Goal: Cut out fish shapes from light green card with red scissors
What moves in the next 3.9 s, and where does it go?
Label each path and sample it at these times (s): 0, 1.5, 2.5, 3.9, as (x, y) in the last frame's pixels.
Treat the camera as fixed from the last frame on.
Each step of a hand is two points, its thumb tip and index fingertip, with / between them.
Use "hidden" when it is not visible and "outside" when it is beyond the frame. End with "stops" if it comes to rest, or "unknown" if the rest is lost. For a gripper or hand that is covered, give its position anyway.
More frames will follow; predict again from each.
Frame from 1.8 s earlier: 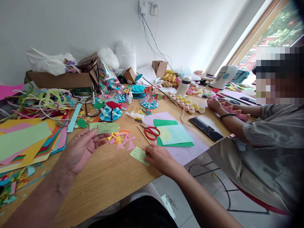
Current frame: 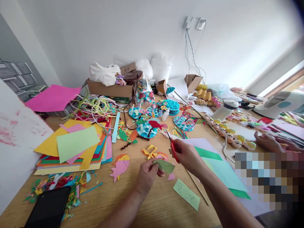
light green card with fish drawing: (164, 167) (162, 151) (157, 151) (170, 164)
red scissors: (173, 148) (184, 154) (190, 192) (191, 155)
left hand: (163, 163)/(164, 164) (169, 157)/(166, 156) (167, 159)/(162, 155) (172, 166)/(170, 170)
right hand: (170, 149)/(173, 151) (177, 156)/(178, 155) (182, 186)/(192, 199) (186, 163)/(188, 158)

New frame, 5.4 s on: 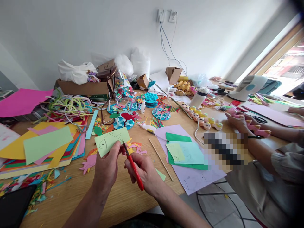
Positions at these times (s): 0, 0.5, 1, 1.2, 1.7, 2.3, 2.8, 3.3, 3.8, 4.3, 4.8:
light green card with fish drawing: (112, 141) (113, 142) (115, 142) (116, 143) (119, 144) (121, 145) (121, 145) (122, 146) (122, 146) (121, 149) (122, 150)
red scissors: (133, 165) (134, 165) (136, 166) (136, 166) (138, 168) (139, 168) (139, 168) (139, 169) (139, 169) (139, 167) (142, 164)
left hand: (120, 141)/(121, 145) (121, 143)/(123, 146) (123, 144)/(124, 147) (124, 144)/(126, 147) (126, 147)/(127, 150) (128, 149)/(129, 152) (128, 149)/(129, 150) (127, 149)/(128, 150) (128, 149)/(128, 151) (116, 139)/(117, 138) (125, 149)/(122, 150)
right hand: (123, 161)/(132, 171) (127, 163)/(132, 172) (126, 163)/(134, 173) (126, 163)/(133, 174) (130, 165)/(135, 176) (132, 168)/(137, 176) (131, 167)/(141, 175) (130, 168)/(140, 176) (131, 169)/(142, 174) (133, 168)/(144, 174) (136, 165)/(147, 171)

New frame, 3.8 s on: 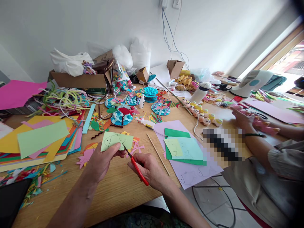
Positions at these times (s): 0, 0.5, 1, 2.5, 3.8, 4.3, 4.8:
light green card with fish drawing: (117, 142) (116, 145) (117, 146) (130, 146) (129, 147) (130, 149) (131, 151)
red scissors: (135, 165) (135, 163) (139, 160) (143, 164) (143, 164) stops
left hand: (123, 145)/(124, 147) (111, 134)/(113, 133) (120, 145)/(117, 146) (133, 141)/(136, 139) (134, 143)/(137, 139) (132, 143)/(133, 146) (134, 145)/(136, 147)
right hand: (127, 164)/(138, 170) (129, 164)/(140, 170) (132, 160)/(143, 167) (136, 157)/(133, 168) (136, 158)/(136, 171) (134, 159)/(133, 170) (133, 159)/(135, 171)

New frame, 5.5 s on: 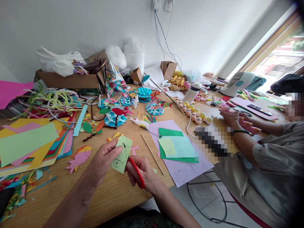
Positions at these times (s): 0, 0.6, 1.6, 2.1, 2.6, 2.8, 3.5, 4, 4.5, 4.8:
light green card with fish drawing: (122, 154) (120, 156) (122, 160) (123, 159) (122, 161) (123, 157) (103, 148) (105, 150) (107, 140) (101, 138)
red scissors: (134, 167) (135, 168) (138, 170) (139, 169) (138, 169) (138, 168) (127, 174) (128, 148) (127, 142) (129, 153)
left hand: (125, 147)/(127, 149) (123, 147)/(126, 150) (128, 149)/(132, 152) (129, 149)/(134, 151) (128, 151)/(132, 152) (126, 152)/(130, 149) (103, 149)/(102, 148) (106, 147)/(104, 147) (112, 145)/(114, 148) (110, 142)/(109, 147)
right hand: (122, 162)/(126, 173) (125, 165)/(131, 175) (129, 167)/(134, 175) (128, 165)/(135, 174) (127, 167)/(134, 175) (128, 163)/(131, 173) (118, 173)/(123, 183) (117, 155)/(121, 150) (118, 148)/(122, 144) (119, 151)/(126, 157)

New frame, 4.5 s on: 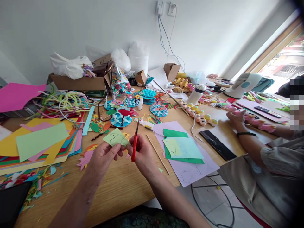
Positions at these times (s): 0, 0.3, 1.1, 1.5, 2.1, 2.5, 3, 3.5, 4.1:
red scissors: (135, 141) (137, 151) (136, 163) (137, 163) (138, 163) stops
right hand: (127, 146)/(130, 143) (128, 149)/(134, 155) (128, 161)/(132, 171) (129, 162)/(134, 171) (130, 164)/(135, 172) (131, 163)/(135, 172) (131, 163)/(135, 172) (131, 164)/(136, 173) (131, 166)/(136, 174)

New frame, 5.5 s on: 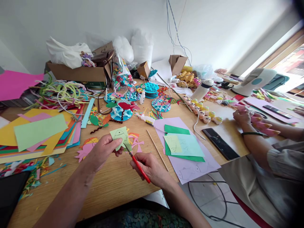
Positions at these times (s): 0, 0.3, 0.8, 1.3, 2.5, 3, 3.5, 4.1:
light green card with fish drawing: (121, 138) (121, 138) (121, 139) (120, 140) (123, 146) (124, 146) (125, 147) (125, 148)
right hand: (129, 161)/(136, 170) (129, 162)/(136, 170) (130, 161)/(135, 170) (129, 163)/(138, 170) (133, 157)/(130, 167) (130, 159)/(131, 168) (132, 160)/(133, 170) (131, 161)/(135, 172)

